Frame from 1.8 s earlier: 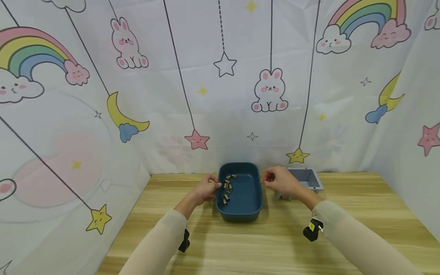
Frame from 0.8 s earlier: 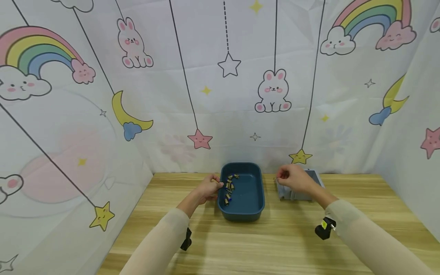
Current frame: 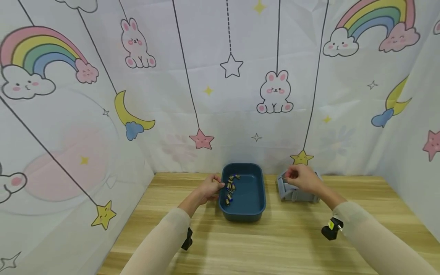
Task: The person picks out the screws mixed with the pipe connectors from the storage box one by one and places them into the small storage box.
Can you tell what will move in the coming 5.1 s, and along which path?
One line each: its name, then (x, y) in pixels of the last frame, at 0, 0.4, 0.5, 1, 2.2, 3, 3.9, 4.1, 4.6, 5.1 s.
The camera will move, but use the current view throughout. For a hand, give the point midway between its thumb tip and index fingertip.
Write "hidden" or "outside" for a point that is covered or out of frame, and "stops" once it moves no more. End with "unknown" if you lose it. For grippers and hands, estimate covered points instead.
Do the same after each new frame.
small silver screw: (285, 178) (289, 177) (290, 177) (297, 177) (303, 183) hidden hidden hidden hidden hidden
right hand: (281, 178) (286, 178) (287, 178) (292, 178) (299, 182) (297, 182) (288, 180) (287, 181) (283, 180) (273, 181)

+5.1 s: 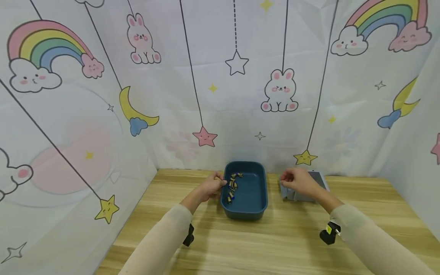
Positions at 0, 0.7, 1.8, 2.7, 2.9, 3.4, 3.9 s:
right hand: (276, 181) (265, 181) (249, 183) (239, 185) (238, 185) stops

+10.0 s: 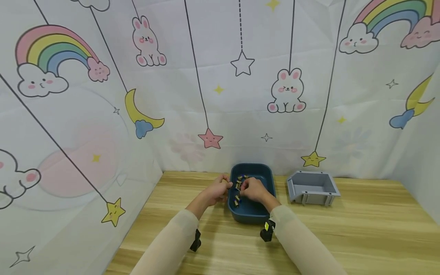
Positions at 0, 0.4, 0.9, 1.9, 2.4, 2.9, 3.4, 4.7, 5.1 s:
long thin silver screw: hidden hidden hidden hidden hidden hidden (239, 184) (248, 186) (251, 187)
right hand: (237, 192) (238, 192) (238, 192) (237, 192) (236, 191) (237, 186) (237, 184) (246, 186) (251, 187)

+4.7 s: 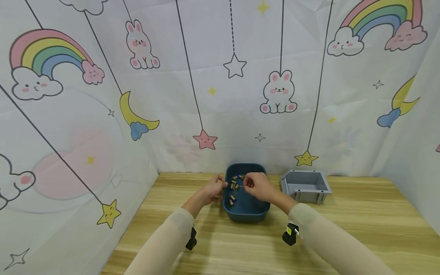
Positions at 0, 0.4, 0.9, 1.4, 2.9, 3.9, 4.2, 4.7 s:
long thin silver screw: (243, 186) (245, 187) (248, 185) (252, 184) (268, 179) (277, 178) (281, 177) (287, 177)
right hand: (240, 186) (245, 187) (248, 185) (252, 184) (267, 179) (275, 178) (278, 179) (284, 178)

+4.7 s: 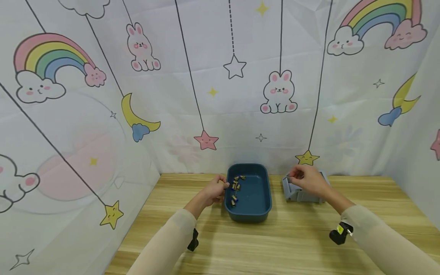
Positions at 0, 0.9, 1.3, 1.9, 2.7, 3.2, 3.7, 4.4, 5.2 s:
long thin silver screw: (288, 176) (299, 176) (301, 177) (303, 178) (303, 179) hidden hidden hidden hidden
right hand: (285, 177) (297, 177) (298, 178) (300, 179) (299, 180) (299, 180) (293, 181) (281, 180) (265, 180)

